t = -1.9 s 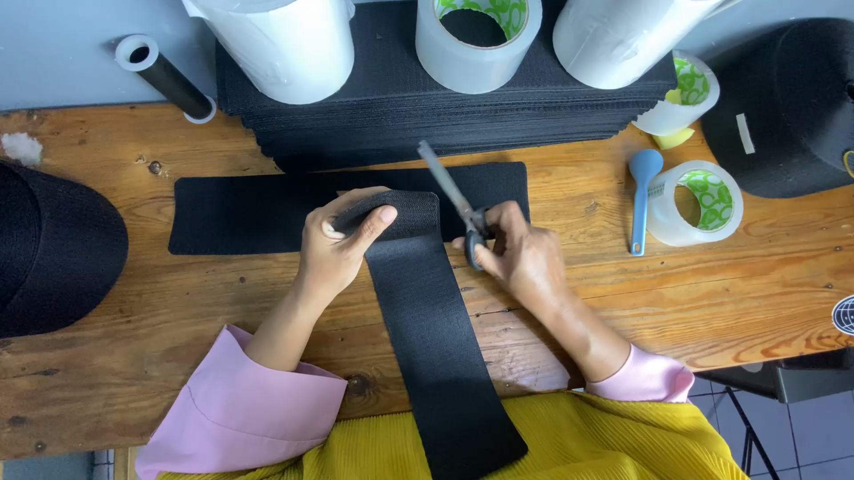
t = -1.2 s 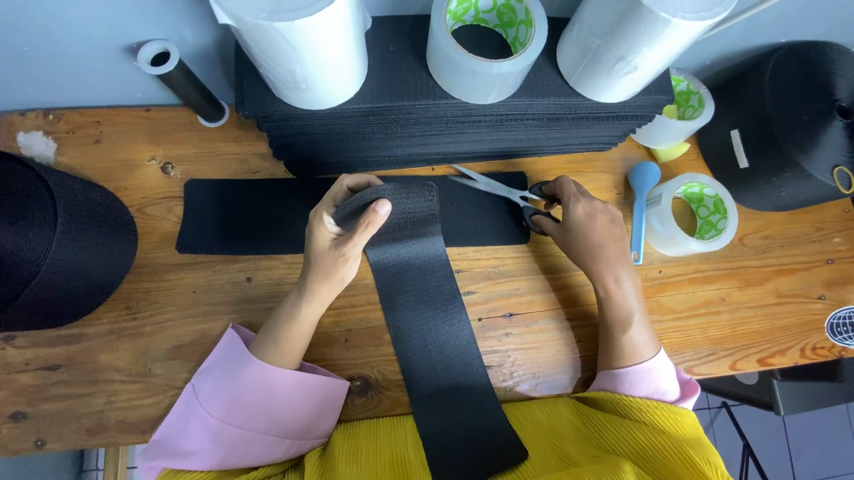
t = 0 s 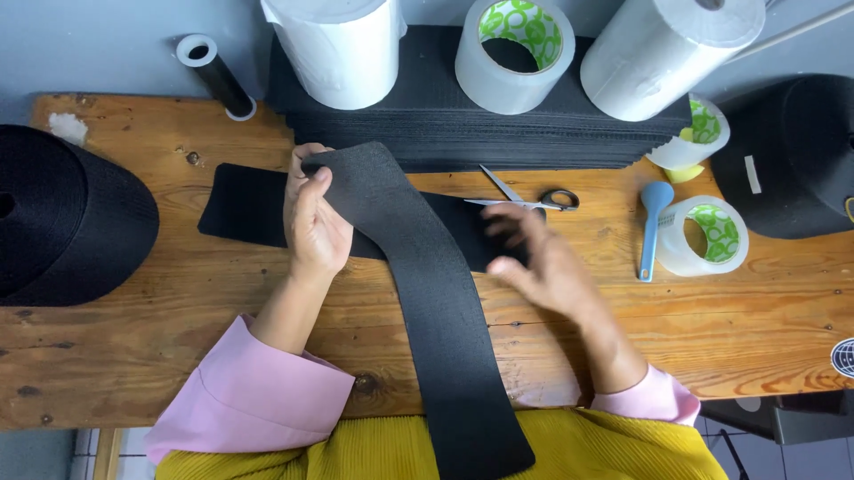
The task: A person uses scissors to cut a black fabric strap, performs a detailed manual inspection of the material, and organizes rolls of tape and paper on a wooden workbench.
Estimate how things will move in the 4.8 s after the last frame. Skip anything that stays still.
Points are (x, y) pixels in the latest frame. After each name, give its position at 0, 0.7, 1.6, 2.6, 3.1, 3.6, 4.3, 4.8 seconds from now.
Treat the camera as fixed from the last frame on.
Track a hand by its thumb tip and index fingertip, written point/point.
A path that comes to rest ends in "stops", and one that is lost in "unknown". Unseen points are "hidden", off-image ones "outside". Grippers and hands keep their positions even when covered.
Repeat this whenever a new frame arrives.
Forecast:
plain black fabric strap: (438, 293) (415, 306) (473, 253) (427, 314) (433, 315) (433, 318) (438, 324) (430, 321)
black strap with gold logo: (367, 237) (385, 214) stops
loose white thread: hidden (301, 225) (391, 175) (454, 227) (459, 232) (461, 236) (468, 244) (468, 239)
left hand: (314, 163)/(313, 154) (282, 151)/(298, 161) (362, 192)/(367, 160) (432, 230)/(448, 199) (439, 228)/(454, 200) (443, 237)/(455, 217) (450, 243)/(459, 222) (439, 231)/(450, 206)
right hand: (481, 262)/(489, 206) (438, 324)/(425, 253) (484, 233)/(505, 199) (484, 264)/(499, 253) (495, 238)/(504, 232) (486, 239)/(495, 222) (480, 235)/(485, 228) (496, 241)/(494, 238)

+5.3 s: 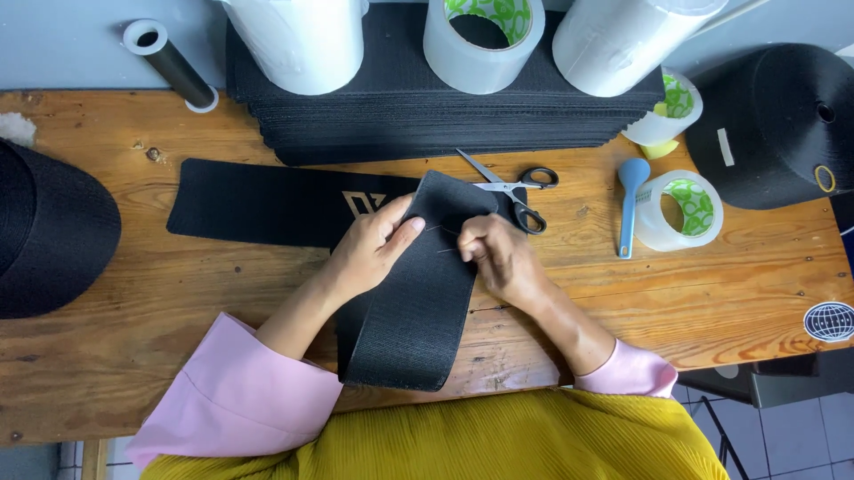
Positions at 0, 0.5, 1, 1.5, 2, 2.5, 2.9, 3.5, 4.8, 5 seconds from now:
plain black fabric strap: (411, 317) (413, 307) (413, 301) (411, 298) (407, 297) (411, 298) (413, 303) (412, 301) (418, 279) (420, 273)
loose white thread: (448, 243) hidden hidden hidden hidden hidden hidden (489, 230) (501, 243) (493, 261)
left hand: (420, 220)/(430, 194) (408, 215)/(423, 194) (401, 210)/(408, 178) (391, 204)/(394, 173) (387, 201)/(392, 168) (394, 204)/(395, 164) (398, 213)/(380, 147) (393, 198)/(355, 121) (365, 175)/(353, 132) (354, 170)/(340, 127)
right hand: (467, 245)/(462, 245) (581, 198)/(575, 202) (509, 203)/(502, 200) (515, 206)/(503, 213) (502, 223)/(487, 233) (497, 227)/(485, 235) (500, 225)/(486, 235) (509, 205)/(496, 216) (562, 186)/(513, 221) (526, 217)/(502, 251)

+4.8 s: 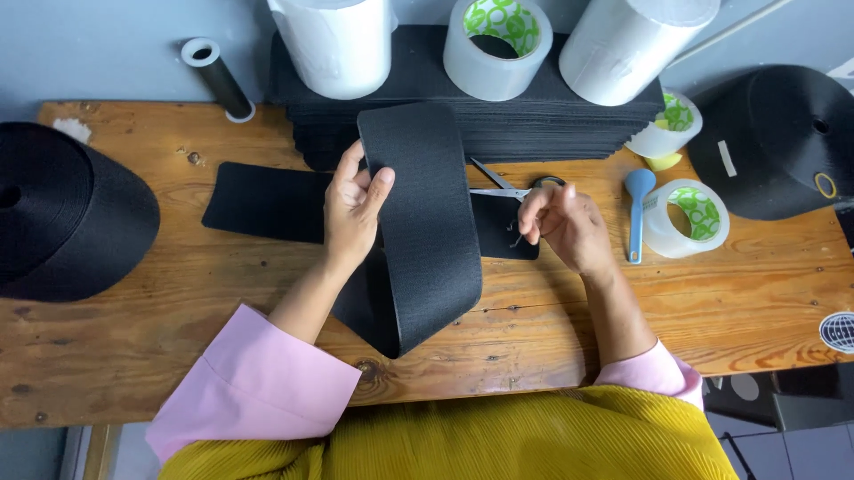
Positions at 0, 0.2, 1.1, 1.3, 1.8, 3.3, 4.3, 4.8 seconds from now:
plain black fabric strap: (434, 273) (435, 267) (437, 263) (438, 266) (494, 201) (470, 173) (464, 182) (462, 182)
loose white thread: (514, 236) (507, 252) hidden hidden (438, 229) (423, 227) hidden hidden
left hand: (388, 173)/(378, 135) (378, 167)/(366, 131) (379, 172)/(369, 135) (387, 179)/(377, 136) (478, 317)/(474, 234) (346, 187)/(346, 177) (351, 191)/(355, 181) (352, 190)/(354, 180)
right hand: (570, 184)/(524, 219) (537, 211)/(514, 247) (503, 245)/(483, 242) (481, 229)/(446, 189) (565, 165)/(562, 155) (439, 227)/(445, 221) (421, 234)/(430, 237) (442, 222)/(450, 242)

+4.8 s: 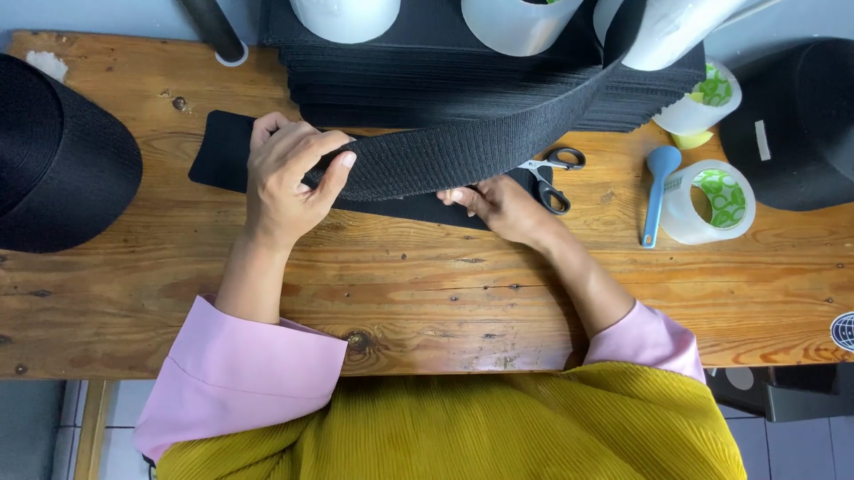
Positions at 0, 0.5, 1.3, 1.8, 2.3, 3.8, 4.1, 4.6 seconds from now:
plain black fabric strap: (474, 149) (488, 141) (493, 145) (503, 151) (470, 141) (450, 125) (424, 137) (423, 141)
left hand: (350, 151)/(352, 140) (350, 151)/(350, 139) (354, 155)/(353, 141) (359, 162)/(363, 147) (360, 178)/(373, 159) (270, 113)/(257, 92) (250, 121)/(236, 96) (247, 131)/(235, 109)
right hand: (448, 192)/(455, 214) (444, 261)/(429, 260) (443, 370)/(433, 371) (426, 289)/(422, 283) (509, 189)/(483, 146) (644, 138)/(598, 147) (608, 152)/(600, 151) (585, 153)/(591, 141)

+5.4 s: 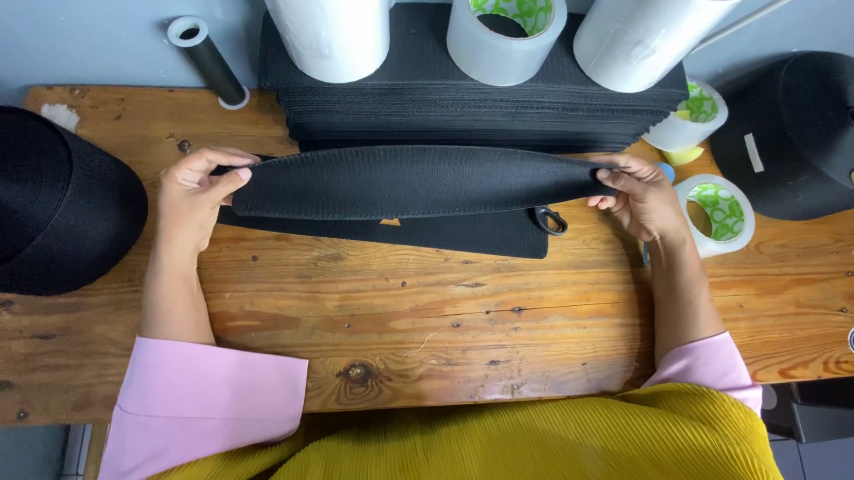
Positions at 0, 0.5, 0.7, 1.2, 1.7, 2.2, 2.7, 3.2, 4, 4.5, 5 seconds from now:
plain black fabric strap: (416, 181) (420, 173) (426, 172) (440, 169) (440, 174) (441, 175) (439, 179) (442, 187) (438, 193) (439, 199) (439, 210)
left hand: (249, 170)/(246, 158) (251, 165)/(242, 140) (249, 161)/(258, 154) (282, 214)/(275, 140) (298, 225)/(291, 152) (303, 220)/(292, 152) (311, 229)/(294, 141) (353, 239)/(345, 149) (400, 218)/(410, 151) (396, 214)/(403, 172) (411, 231)/(420, 177)
right hand: (600, 174)/(594, 157) (599, 169)/(593, 149) (607, 166)/(595, 147) (626, 174)/(624, 137) (601, 188)/(608, 149) (587, 204)/(596, 149) (595, 176)/(606, 166) (594, 175)/(604, 172) (584, 180)/(591, 169) (540, 231)/(547, 151) (507, 224)/(510, 187)

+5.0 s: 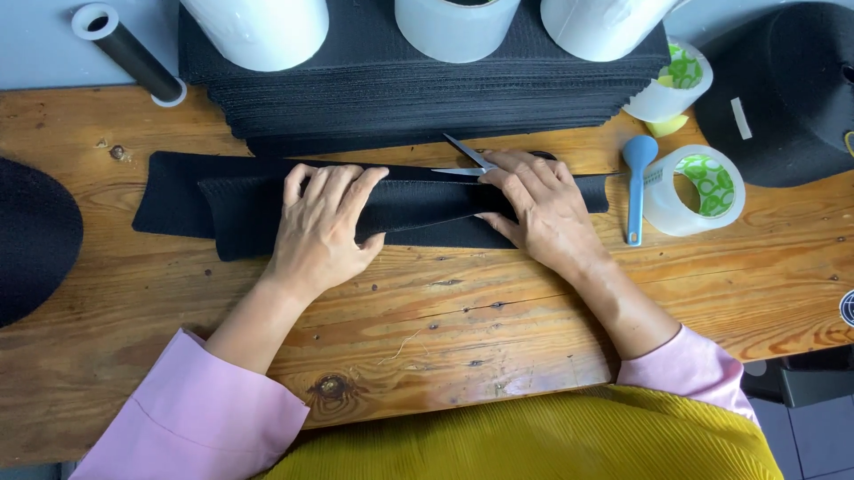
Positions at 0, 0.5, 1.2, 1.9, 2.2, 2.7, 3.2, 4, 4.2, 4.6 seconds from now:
plain black fabric strap: (407, 205) (417, 203) (419, 206) (425, 197) (422, 195) (412, 189) stops
left hand: (380, 230)/(380, 171) (373, 213)/(371, 182) (370, 226)/(371, 183) (351, 224)/(356, 172) (347, 216)/(336, 186) (327, 215)/(314, 179) (323, 211)/(314, 175) (329, 214)/(323, 172) stops
right hand: (482, 214)/(482, 175) (478, 212)/(481, 186) (491, 218)/(498, 181) (510, 205)/(513, 157) (507, 203)/(510, 163) (517, 201)/(527, 161) (521, 206)/(527, 164) (522, 192)/(521, 164) stops

